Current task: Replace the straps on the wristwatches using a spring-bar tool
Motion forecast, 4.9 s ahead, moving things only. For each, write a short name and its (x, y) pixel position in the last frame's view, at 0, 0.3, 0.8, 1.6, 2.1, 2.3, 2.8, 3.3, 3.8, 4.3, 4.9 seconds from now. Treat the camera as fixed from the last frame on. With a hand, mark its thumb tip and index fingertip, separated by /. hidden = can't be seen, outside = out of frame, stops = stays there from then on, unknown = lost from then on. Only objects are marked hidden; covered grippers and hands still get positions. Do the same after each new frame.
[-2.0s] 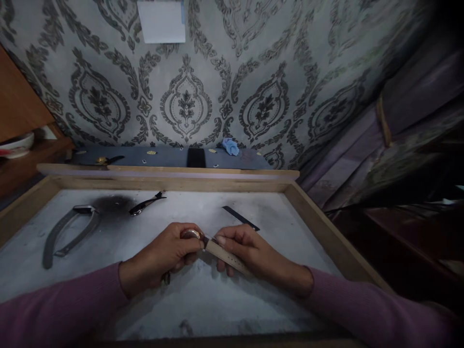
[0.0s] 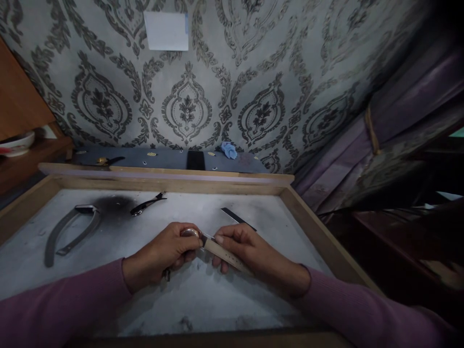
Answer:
left hand: (204, 241)/(200, 244) (204, 243)/(202, 244) (204, 243)/(201, 244) (205, 244)/(201, 244) (205, 245)/(202, 246) (205, 247)/(204, 247) (205, 246)/(204, 248) (205, 250)/(203, 250) stops
right hand: (211, 236)/(214, 254) (210, 236)/(213, 254) (210, 236)/(213, 253) (209, 237)/(213, 254) (210, 238)/(215, 255) (210, 242)/(217, 259) (214, 242)/(221, 262) (216, 244)/(224, 263) stops

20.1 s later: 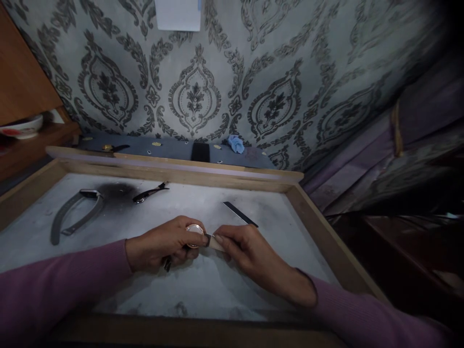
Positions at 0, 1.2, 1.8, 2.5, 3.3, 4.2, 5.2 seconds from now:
left hand: (211, 243)/(201, 239) (201, 236)/(201, 240) (203, 236)/(199, 242) (209, 232)/(199, 243) (209, 231)/(197, 244) (203, 245)/(205, 233) (205, 248)/(204, 241)
right hand: (217, 238)/(226, 258) (215, 237)/(225, 257) (214, 239)/(226, 259) (216, 240)/(227, 260) (219, 241)/(219, 259) (220, 241)/(221, 258) (217, 240)/(216, 258)

